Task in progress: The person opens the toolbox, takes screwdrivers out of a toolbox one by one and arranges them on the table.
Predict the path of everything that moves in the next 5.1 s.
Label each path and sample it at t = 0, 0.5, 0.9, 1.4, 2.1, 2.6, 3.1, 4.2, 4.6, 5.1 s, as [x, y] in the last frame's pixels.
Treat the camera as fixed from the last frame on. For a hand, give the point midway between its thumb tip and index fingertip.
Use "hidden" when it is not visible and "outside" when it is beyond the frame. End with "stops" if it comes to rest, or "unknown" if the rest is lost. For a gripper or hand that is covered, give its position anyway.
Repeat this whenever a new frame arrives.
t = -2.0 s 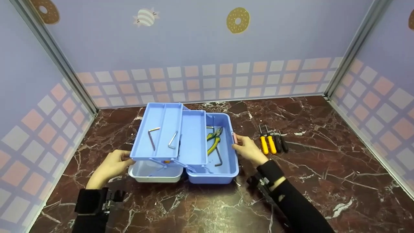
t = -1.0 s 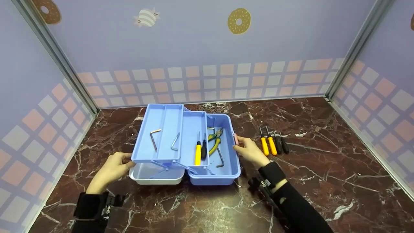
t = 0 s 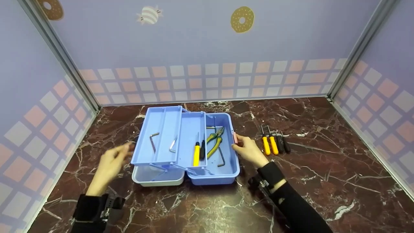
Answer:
yellow-handled screwdriver: [197, 151] [197, 151] [197, 151] [197, 151] [197, 151] [197, 151] [196, 152] [195, 151] [193, 146] [208, 133]
right hand: [229, 137] [229, 137] [229, 137] [230, 143] [222, 132] [202, 143] [193, 153] [193, 160] [192, 155] [206, 143]

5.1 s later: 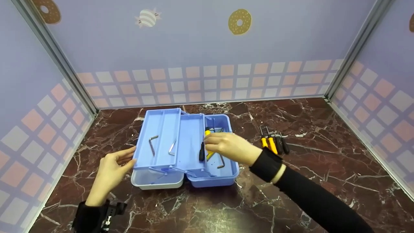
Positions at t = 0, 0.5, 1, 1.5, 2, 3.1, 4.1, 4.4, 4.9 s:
yellow-handled screwdriver: [208, 135] [234, 127] [252, 136] [254, 141] stops
right hand: [206, 145] [232, 135] [250, 141] [253, 148] [253, 147] [253, 148] [244, 135] [239, 136] [228, 136]

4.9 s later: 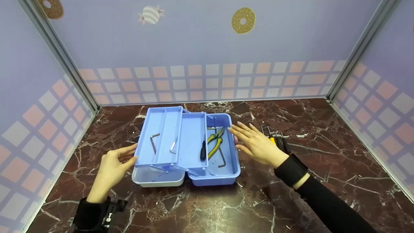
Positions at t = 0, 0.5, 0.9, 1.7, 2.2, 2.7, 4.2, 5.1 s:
black-handled screwdriver: [203, 148] [203, 148] [203, 148] [202, 150] [201, 147] [198, 146] [196, 143] [242, 127]
right hand: [229, 135] [212, 138] [201, 143] [203, 151] [201, 149] [198, 147] [204, 140] [240, 124]

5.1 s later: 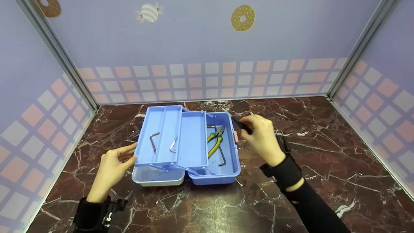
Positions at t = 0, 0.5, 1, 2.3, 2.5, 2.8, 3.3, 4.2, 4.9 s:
black-handled screwdriver: [242, 126] [263, 128] [285, 130] [292, 139] [292, 139] [292, 139] [292, 140] stops
right hand: [240, 123] [264, 128] [285, 131] [292, 140] [292, 140] [291, 140] [291, 134] [248, 125] [231, 134]

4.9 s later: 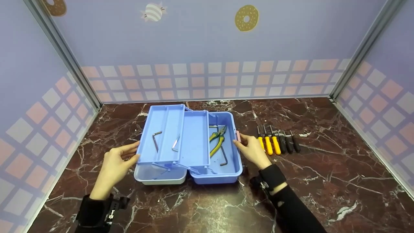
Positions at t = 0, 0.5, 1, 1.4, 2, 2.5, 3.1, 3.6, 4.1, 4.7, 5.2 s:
blue toolbox with white lid: [194, 148] [194, 148] [194, 148] [194, 148] [195, 148] [196, 144] [197, 142] [202, 140] [208, 139] [211, 140] [214, 141]
left hand: [138, 146] [138, 145] [132, 143] [138, 160] [139, 162] [135, 140] [148, 145] [161, 137] [183, 137] [211, 143] [225, 149]
right hand: [233, 134] [234, 138] [241, 133] [238, 145] [235, 154] [233, 153] [235, 149] [237, 146] stops

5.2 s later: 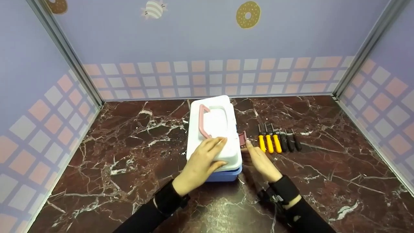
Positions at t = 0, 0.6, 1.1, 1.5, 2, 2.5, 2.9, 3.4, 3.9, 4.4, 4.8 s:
left hand: [225, 147] [230, 152] stops
right hand: [238, 144] [238, 143] [239, 146] [249, 138] [244, 133] [236, 134] stops

